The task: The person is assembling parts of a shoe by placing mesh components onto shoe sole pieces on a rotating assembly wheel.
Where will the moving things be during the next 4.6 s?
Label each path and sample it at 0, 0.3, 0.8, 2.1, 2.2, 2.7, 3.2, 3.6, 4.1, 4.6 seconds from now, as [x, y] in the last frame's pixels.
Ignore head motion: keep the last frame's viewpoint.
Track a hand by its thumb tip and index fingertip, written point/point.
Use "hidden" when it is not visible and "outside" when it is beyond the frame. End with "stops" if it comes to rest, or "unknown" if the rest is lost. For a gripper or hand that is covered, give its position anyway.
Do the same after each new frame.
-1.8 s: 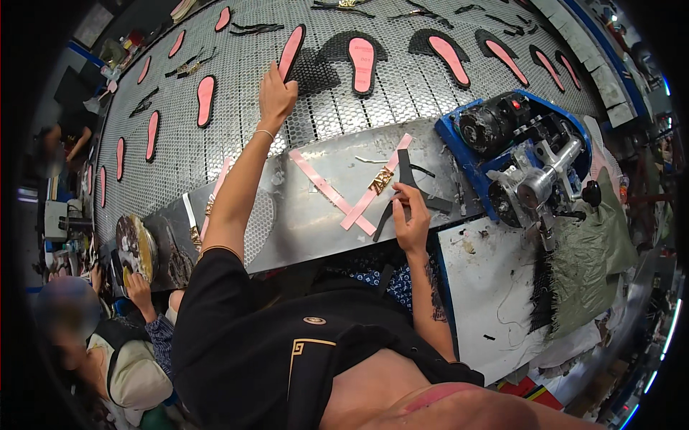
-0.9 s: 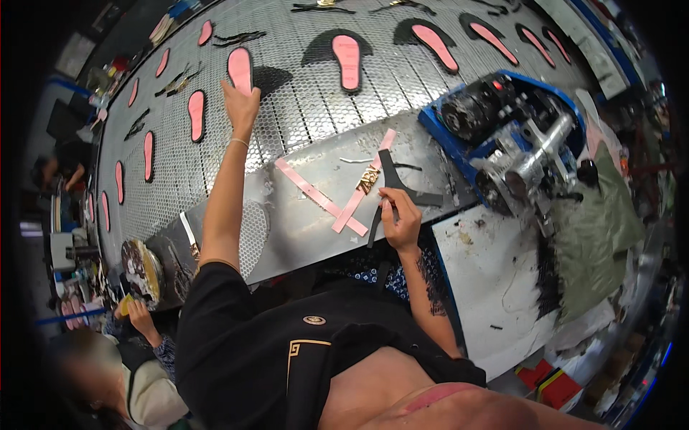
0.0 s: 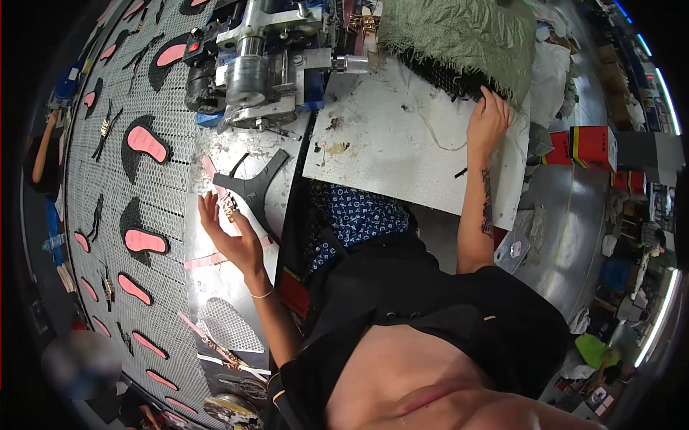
black mesh shoe upper: hidden [446, 84] [426, 100] [338, 192] [328, 194] [336, 188] [322, 187] [253, 208] [252, 191] [235, 225]
black mesh shoe upper: hidden hidden hidden [405, 132] [424, 102] [400, 123] stops
left hand: [231, 212]/[198, 198] [280, 201]/[256, 173] [329, 204]/[326, 175] [321, 193]/[325, 184] [305, 192]/[311, 178] [296, 163]/[310, 164] [263, 153]/[295, 164] [235, 211]/[258, 208] [273, 210]/[315, 204] [241, 245]/[254, 222]
right hand: [481, 102]/[490, 92] [445, 104]/[459, 88] [464, 93]/[456, 100] [417, 129]/[417, 117] [449, 107]/[460, 94] [383, 168]/[372, 163] [368, 153]/[358, 149] [290, 165]/[288, 159] [325, 148]/[321, 140] [298, 239]/[290, 230]

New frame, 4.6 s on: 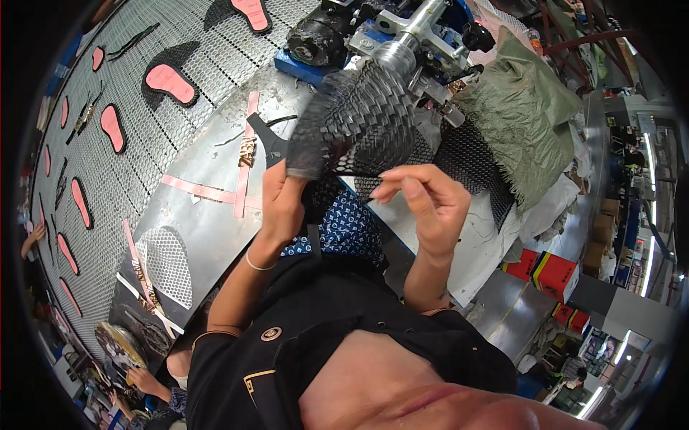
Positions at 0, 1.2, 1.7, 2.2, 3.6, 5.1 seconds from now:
pink sole with black rim: [113, 128] [113, 128] [113, 128] [125, 97] [127, 121] [127, 121]
black mesh shoe upper: [350, 127] [35, 241] [103, 175] [125, 123] stops
black mesh shoe upper: [465, 159] [465, 159] [465, 159] [465, 159] [453, 151] [327, 145]
left hand: [306, 158]/[325, 151] [68, 195]/[45, 206] [123, 156]/[109, 144] [144, 108]/[119, 110] [248, 151]/[231, 114] [301, 129]/[320, 146]
right hand: [408, 178]/[391, 171] [369, 169]/[365, 141] [375, 174]/[375, 155] [375, 178]/[372, 165] [437, 172]/[450, 167] [386, 152]/[387, 136]

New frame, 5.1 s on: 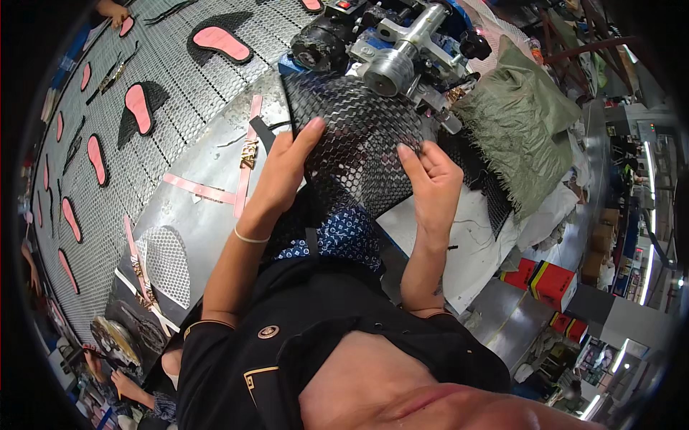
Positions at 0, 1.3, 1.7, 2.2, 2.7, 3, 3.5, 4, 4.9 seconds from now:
pink sole with black rim: [97, 159] [97, 159] [97, 159] [97, 159] [97, 159] [88, 153] [85, 180] [76, 156] [113, 157]
black mesh shoe upper: [350, 140] [309, 179] [296, 177] [44, 249] [88, 198] [107, 158] stops
black mesh shoe upper: [397, 166] [397, 166] [397, 166] [397, 166] [397, 166] [397, 166] [397, 166] [397, 166] [399, 180]
left hand: [322, 123]/[339, 142] [303, 203]/[299, 173] [300, 207]/[293, 176] [81, 187]/[65, 179] [108, 183]/[100, 179] [118, 148]/[101, 152] [106, 185]/[84, 199] [101, 164]/[77, 175] [372, 252]/[383, 194]
right hand: [404, 152]/[405, 136] [430, 190]/[353, 158] [415, 182]/[349, 159] [387, 168]/[364, 153] [382, 173]/[370, 165] [381, 177]/[370, 169] unknown

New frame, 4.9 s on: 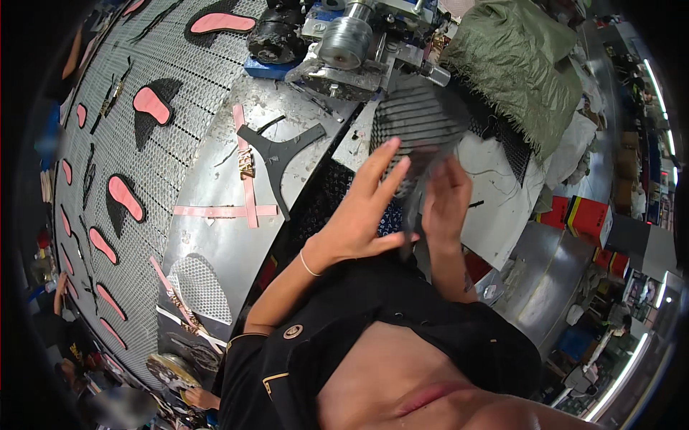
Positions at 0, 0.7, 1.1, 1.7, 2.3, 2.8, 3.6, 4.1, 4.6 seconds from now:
black mesh shoe upper: [418, 140] [414, 155] [350, 128] [325, 139] [325, 185] [315, 191] [300, 192] [303, 213] [363, 162]
left hand: [406, 221]/[404, 159] [369, 120]/[403, 143] [293, 124]/[323, 135] [329, 183]/[374, 198] [291, 216]/[277, 185] [303, 228]/[285, 203] [296, 238]/[283, 221] [286, 248]/[272, 226] [295, 192]/[319, 195]
right hand: [430, 168]/[425, 154] [454, 168]/[449, 158] [392, 122]/[384, 119] [416, 112]/[411, 104] [388, 174]/[318, 162] [421, 162]/[338, 168] [356, 197]/[341, 186] [372, 198]/[359, 151] [409, 196]/[415, 182]

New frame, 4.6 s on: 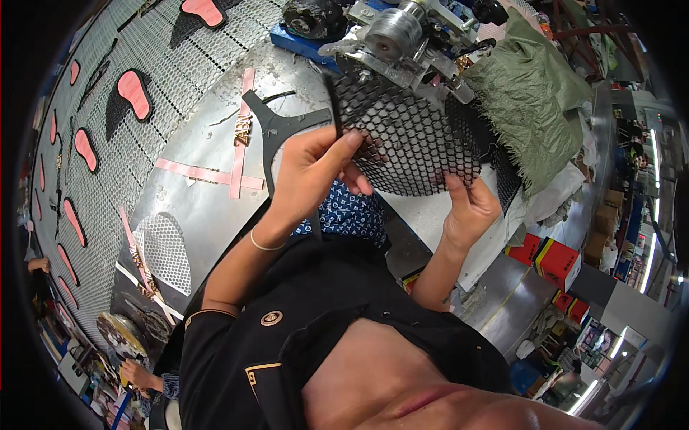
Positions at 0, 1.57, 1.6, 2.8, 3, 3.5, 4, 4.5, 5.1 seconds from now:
pink sole with black rim: [86, 149] [86, 149] [86, 149] [86, 149] [86, 149] [86, 149] [86, 132] [69, 120] [87, 130]
black mesh shoe upper: [404, 138] [306, 124] [302, 123] [278, 170] [166, 162] [81, 176] [110, 131] stops
left hand: [354, 134]/[369, 148] [318, 154]/[353, 193] [310, 152]/[346, 187] [257, 193]/[252, 168] [174, 169]/[160, 147] [93, 187]/[80, 178] [105, 136]/[88, 141] [98, 122]/[71, 143] [105, 138]/[83, 148]
right hand: [446, 176]/[453, 165] [443, 120]/[429, 128] [439, 122]/[425, 130] [401, 146]/[333, 137] [386, 142]/[331, 137] [385, 140]/[354, 140] [384, 155]/[366, 147] stops

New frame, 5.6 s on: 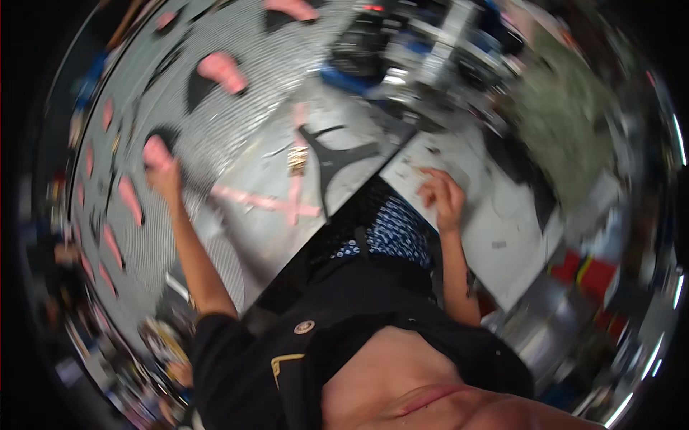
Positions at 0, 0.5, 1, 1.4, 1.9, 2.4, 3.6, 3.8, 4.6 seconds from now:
pink sole with black rim: [158, 154] [220, 138] stops
black mesh shoe upper: hidden [538, 204] [532, 186] [525, 191] [520, 193] [489, 178] [468, 166] [464, 187] [455, 176]
black mesh shoe upper: hidden hidden hidden hidden [523, 191] [496, 171] [487, 192] [492, 173] [495, 158]
left hand: [172, 159]/[147, 168] [253, 156]/[218, 134] [325, 168]/[308, 132] [350, 187]/[347, 148] [388, 198]/[404, 180] [425, 219]/[440, 209] [460, 179]/[469, 171] [453, 182]/[459, 176] [435, 163]/[422, 183]
right hand: [435, 180]/[424, 172] [506, 175]/[518, 176] [530, 189]/[550, 199] [536, 205]/[546, 210] [530, 198]/[534, 192] [494, 228]/[497, 212] [514, 199]/[514, 187] [526, 191]/[529, 180] [481, 194]/[477, 182]

